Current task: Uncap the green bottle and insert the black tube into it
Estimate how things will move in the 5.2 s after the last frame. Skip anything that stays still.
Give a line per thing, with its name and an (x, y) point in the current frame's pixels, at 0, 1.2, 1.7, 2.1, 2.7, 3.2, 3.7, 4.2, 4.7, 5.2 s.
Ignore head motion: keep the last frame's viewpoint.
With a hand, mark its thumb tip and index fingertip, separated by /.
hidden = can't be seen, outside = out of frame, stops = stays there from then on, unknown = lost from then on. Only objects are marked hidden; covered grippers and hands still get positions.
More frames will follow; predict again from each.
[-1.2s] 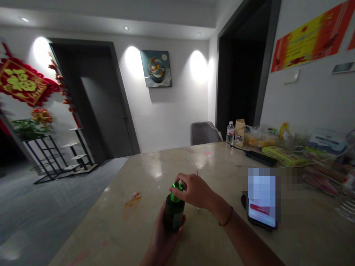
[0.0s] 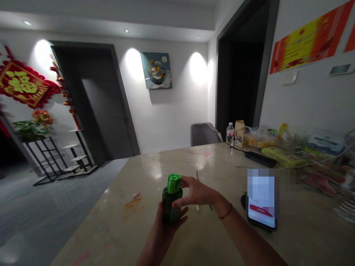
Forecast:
shiny green cap: (174, 183) (176, 186) (182, 189) (180, 188) (179, 188) (180, 188) stops
left hand: (162, 200)/(175, 198) (182, 210)/(165, 193) (183, 213)/(170, 195) (183, 212)/(168, 194) (182, 212)/(167, 194) (181, 212)/(168, 196) (182, 213)/(169, 196) (182, 214)/(169, 197) (182, 215)/(171, 197) (183, 218)/(171, 198)
right hand: (173, 209)/(168, 188) (172, 185)/(177, 174) (181, 191)/(176, 180) (179, 193)/(177, 171) (177, 190)/(175, 171) (177, 188)/(175, 173) (176, 192)/(176, 175) (177, 193)/(177, 180) (181, 195)/(174, 182) (181, 196)/(175, 184)

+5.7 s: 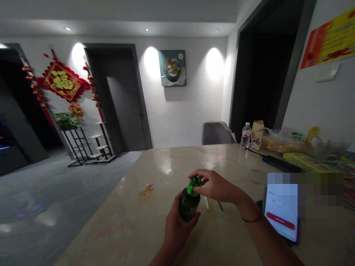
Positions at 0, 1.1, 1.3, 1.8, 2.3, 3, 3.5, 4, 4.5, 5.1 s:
dark green bottle: (189, 204) (187, 200) (187, 200) (187, 200) (187, 201) (186, 198) (188, 193) stops
shiny green cap: (194, 185) (217, 169) (216, 173) (224, 180) stops
short white stick: (206, 202) (206, 202) (206, 202) (206, 202) (206, 202) (206, 202) (206, 202) (206, 202) (205, 197) (200, 166)
left hand: (196, 213)/(184, 192) (194, 207)/(182, 192) (195, 207)/(182, 192) (195, 208)/(182, 192) (194, 207)/(182, 192) (193, 204)/(184, 193) (188, 206)/(183, 190) (186, 208)/(184, 191) stops
right hand: (197, 190)/(188, 180) (219, 167)/(218, 171) (213, 175)/(215, 175) (223, 183)/(228, 179) (195, 181)/(193, 180) (186, 203)/(185, 186) (191, 199)/(187, 176) (197, 190)/(192, 177) (204, 191)/(203, 191) (210, 160)/(211, 161)

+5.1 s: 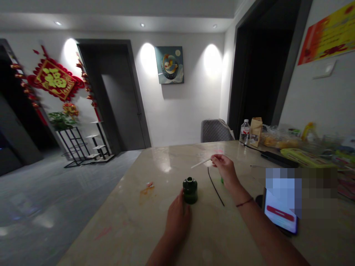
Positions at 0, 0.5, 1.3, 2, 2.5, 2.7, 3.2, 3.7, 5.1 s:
thin black tube: (214, 188) (214, 188) (214, 188) (214, 186) (206, 184) (206, 173) (206, 155) (200, 158) (196, 170)
short white stick: (201, 163) (197, 172) (190, 179) stops
right hand: (211, 157)/(212, 158) (203, 162)/(204, 163) (190, 177)/(190, 175) (215, 184)/(214, 184) (207, 184)/(206, 187) (204, 171)/(201, 171) (204, 160)/(205, 159) (198, 166)/(198, 165) (191, 204)/(191, 185)

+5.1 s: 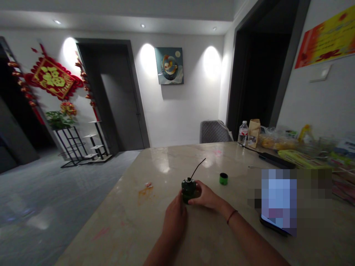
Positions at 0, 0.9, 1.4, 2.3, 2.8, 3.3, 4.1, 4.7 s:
dark green bottle: (189, 191) (192, 174) (189, 171) (189, 167) (188, 167) (189, 169) (190, 168) (192, 166)
thin black tube: (195, 171) (195, 156) (191, 153) (192, 152) (192, 154) (192, 157) (187, 154) (191, 153)
left hand: (182, 208)/(183, 189) (173, 205)/(176, 193) (174, 204)/(177, 194) (177, 206)/(178, 195) stops
right hand: (189, 204)/(190, 185) (192, 182)/(193, 171) (188, 178)/(191, 168) (189, 174)/(192, 163) (186, 175)/(190, 165) (187, 176)/(192, 164) (187, 175)/(193, 170) (193, 174)/(198, 164)

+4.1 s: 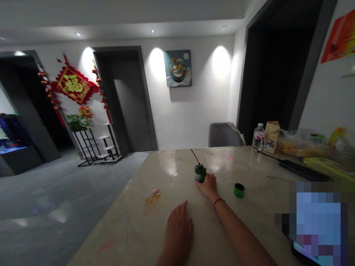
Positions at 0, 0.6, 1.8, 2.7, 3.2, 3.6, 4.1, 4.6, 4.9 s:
shiny green cap: (239, 190) (239, 190) (239, 190) (239, 190) (239, 190) (239, 190) (216, 159) (204, 159) (201, 161)
thin black tube: (197, 159) (201, 158) (201, 158) (201, 154) (215, 165) (230, 207) stops
short white stick: hidden hidden hidden hidden (213, 173) (228, 216) stops
left hand: (187, 221)/(186, 204) (189, 219)/(186, 203) (197, 213)/(195, 211) (196, 211)/(195, 221) stops
right hand: (198, 182)/(203, 176) (203, 182)/(208, 170) (213, 183)/(211, 171) (199, 158)/(200, 160) (211, 163)/(213, 166) (225, 189)/(229, 187) (214, 165)/(217, 159) (200, 163)/(203, 159) (199, 165)/(202, 162)

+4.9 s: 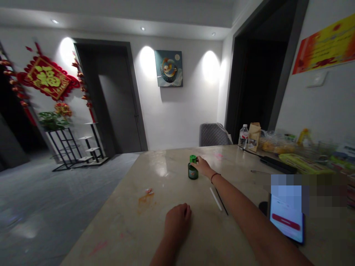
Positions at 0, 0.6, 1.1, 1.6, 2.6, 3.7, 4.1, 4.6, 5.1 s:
dark green bottle: (193, 171) (187, 185) (185, 198) (184, 197) (194, 201) (199, 186) stops
shiny green cap: (194, 160) (189, 170) (187, 181) (185, 180) (196, 183) (199, 174) stops
thin black tube: (220, 199) (220, 199) (220, 199) (220, 199) (220, 199) (215, 193) (208, 184) (206, 185) (206, 182)
short white stick: (216, 199) (216, 199) (216, 199) (216, 199) (216, 199) (217, 203) (212, 195) (206, 188) (211, 194)
left hand: (188, 206)/(189, 216) (187, 202)/(173, 188) (192, 205)/(183, 192) (190, 204)/(181, 192) (197, 211)/(190, 196) (190, 204)/(185, 195) (190, 205)/(188, 197) (189, 208)/(191, 199) (189, 209)/(193, 203)
right hand: (192, 164)/(194, 160) (187, 185)/(187, 174) (194, 178)/(191, 165) (207, 162)/(198, 165) (196, 197)/(192, 183) (215, 195)/(212, 193) (208, 187)/(206, 186) (199, 201)/(200, 184) (208, 189)/(204, 185)

